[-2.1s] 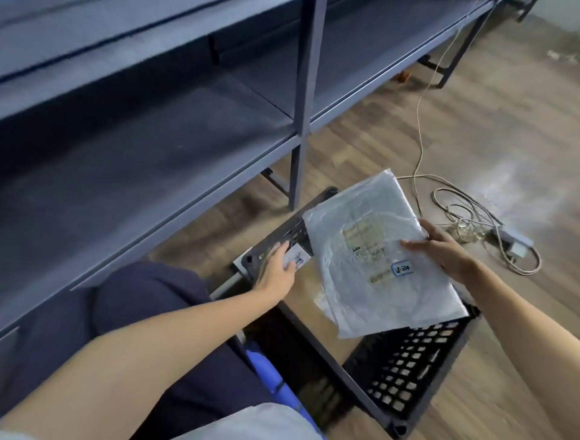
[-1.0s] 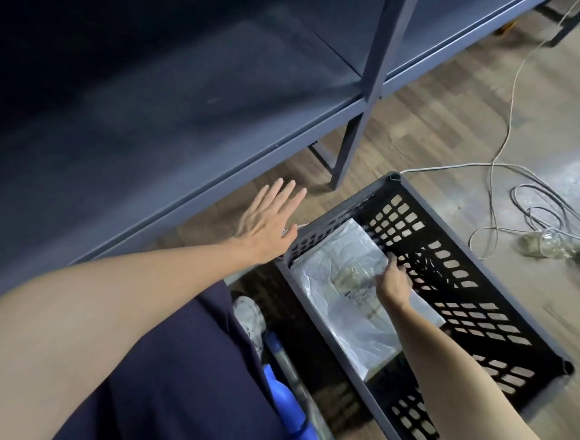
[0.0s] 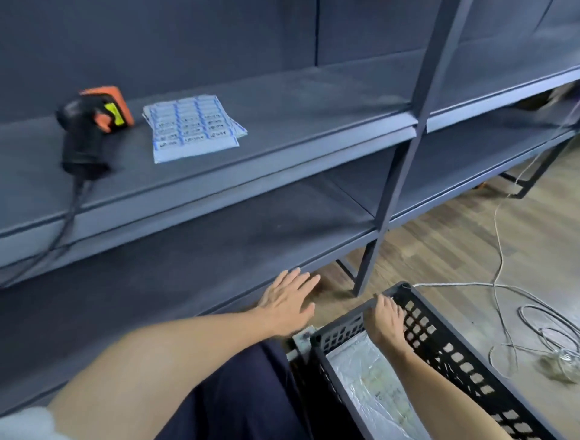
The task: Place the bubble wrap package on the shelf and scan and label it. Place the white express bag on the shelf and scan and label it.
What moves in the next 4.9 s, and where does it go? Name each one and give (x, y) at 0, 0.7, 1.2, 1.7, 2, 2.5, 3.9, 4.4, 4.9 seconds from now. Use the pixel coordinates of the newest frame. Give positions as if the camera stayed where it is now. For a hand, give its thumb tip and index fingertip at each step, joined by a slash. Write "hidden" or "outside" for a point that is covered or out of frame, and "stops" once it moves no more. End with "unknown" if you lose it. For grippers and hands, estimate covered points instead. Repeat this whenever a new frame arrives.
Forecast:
left hand: (314, 299)/(317, 269) (89, 366)/(91, 334) outside outside outside outside outside unknown
right hand: (371, 311)/(374, 299) (129, 311)/(137, 296) outside outside outside outside outside outside outside

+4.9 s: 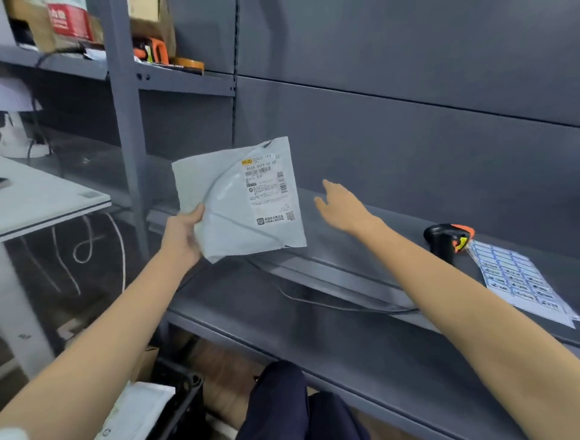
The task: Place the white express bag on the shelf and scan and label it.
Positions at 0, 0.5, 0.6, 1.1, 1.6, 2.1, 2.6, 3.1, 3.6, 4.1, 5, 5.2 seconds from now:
white express bag: (241, 200) (333, 193) (348, 195) (385, 209) (369, 206) (380, 208) (380, 207) (385, 208) (388, 207) (388, 207) (389, 215) (382, 228)
black and orange barcode scanner: (446, 241) (446, 241) (446, 241) (446, 241) (454, 251) (481, 233) (479, 225) (488, 216) (526, 199) (494, 228) (515, 225) (515, 225)
sheet of blue-bordered labels: (518, 281) (518, 281) (518, 281) (518, 281) (518, 281) (518, 281) (518, 281) (518, 281) (518, 281) (518, 281) (526, 280) (532, 284)
left hand: (207, 206)/(215, 195) (302, 189)/(302, 183) (316, 190)/(315, 183) (352, 199)/(347, 195) (335, 220)/(331, 202) (339, 225)/(339, 213) (338, 228)/(344, 211) (345, 215)/(347, 206) (344, 214)/(345, 206) (344, 213)/(344, 207) (339, 219)/(337, 216) (336, 217)/(314, 197)
right hand: (318, 197)/(327, 182) (412, 198)/(419, 199) (419, 195)/(425, 197) (428, 211)/(433, 205) (440, 224)/(445, 227) (454, 236)/(460, 237) (434, 242)/(434, 248) (427, 244)/(426, 247) (448, 232)/(447, 236) (441, 255)/(457, 259) (534, 289)/(564, 300) (550, 303)/(574, 303)

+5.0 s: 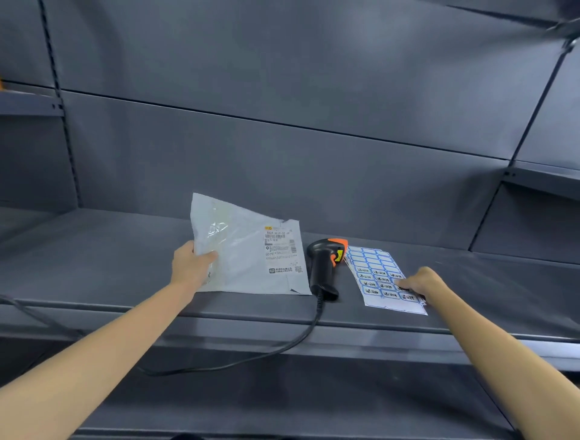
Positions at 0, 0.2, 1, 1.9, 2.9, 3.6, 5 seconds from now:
white express bag: (249, 251) (248, 265) (238, 273) stops
sheet of blue-bordered labels: (384, 279) (389, 282) (313, 221) (267, 255) (270, 262) (267, 260) (192, 234)
left hand: (212, 255)/(210, 252) (210, 252)/(181, 233) (292, 221)/(296, 227) (270, 256)/(268, 242) (278, 264)/(283, 252) (270, 268)/(276, 251) (195, 239)/(186, 213)
right hand: (392, 284)/(411, 290) (404, 293)/(418, 290) (329, 224)/(322, 212) (291, 256)/(286, 240) (287, 263)/(284, 248) (292, 258)/(290, 259) (273, 271)/(268, 261)

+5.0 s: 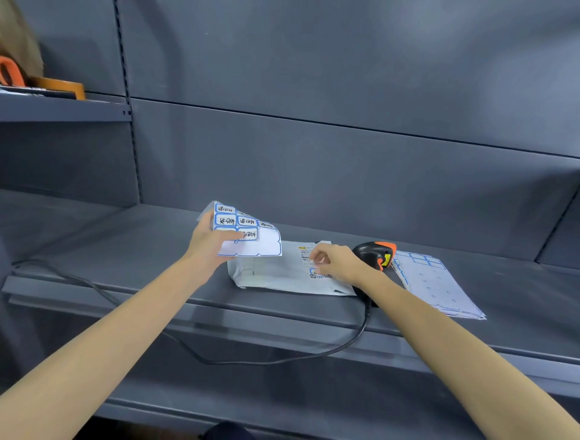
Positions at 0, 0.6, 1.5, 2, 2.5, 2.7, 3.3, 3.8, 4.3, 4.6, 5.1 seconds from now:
white express bag: (290, 270) (290, 270) (294, 266) (289, 262) (278, 237) (278, 225) (454, 275) outside outside outside outside
sheet of blue-bordered labels: (245, 232) (262, 233) (424, 278) stops
left hand: (246, 236)/(238, 211) (262, 236)/(253, 209) (254, 263)/(229, 246) (251, 264)/(246, 255) (248, 230)/(243, 227) (247, 221)/(243, 214) (407, 262)/(406, 254) (558, 398)/(556, 386) outside outside outside
right hand: (318, 271)/(312, 261) (337, 269)/(315, 264) (450, 274)/(453, 275) (463, 276)/(475, 277) (443, 265)/(446, 260) (448, 266)/(449, 252) outside outside outside outside outside

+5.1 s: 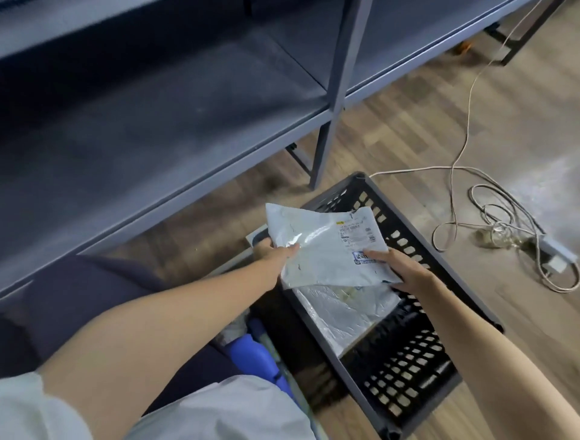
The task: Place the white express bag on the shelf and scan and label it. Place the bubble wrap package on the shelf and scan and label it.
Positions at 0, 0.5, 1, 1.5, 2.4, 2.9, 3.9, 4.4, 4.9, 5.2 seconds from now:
white express bag: (331, 248) (363, 262) (317, 263) (318, 264) (318, 264) hidden hidden hidden hidden hidden
left hand: (299, 246)/(288, 243) (265, 219)/(264, 204) (264, 227)/(261, 204) (262, 227)/(259, 203) (211, 76)/outside unknown
right hand: (361, 253)/(360, 253) (384, 266)/(386, 262) (342, 248)/(339, 238) (334, 243)/(356, 229) (373, 27)/outside unknown

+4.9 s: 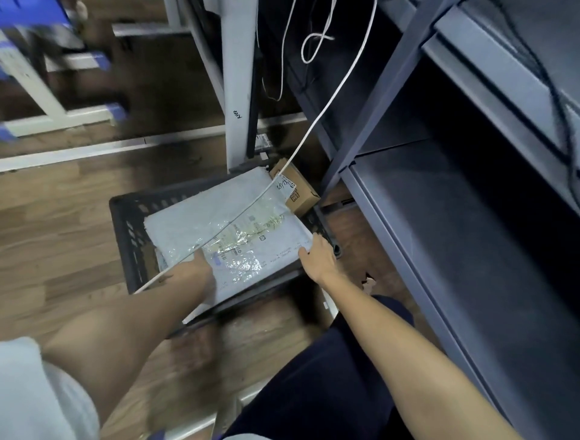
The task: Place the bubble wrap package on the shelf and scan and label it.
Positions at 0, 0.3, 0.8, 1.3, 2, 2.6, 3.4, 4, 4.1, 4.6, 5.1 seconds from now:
taped white bubble wrap package: (228, 239) (235, 242) (287, 277) (403, 339) hidden hidden hidden hidden hidden hidden hidden
left hand: (192, 255)/(186, 266) (194, 243)/(171, 271) (231, 252)/(220, 267) (265, 241)/(270, 253) (575, 88)/outside outside outside outside outside outside outside
right hand: (301, 247)/(316, 233) (314, 241)/(328, 231) (367, 216)/(367, 229) (421, 228)/(421, 217) unknown

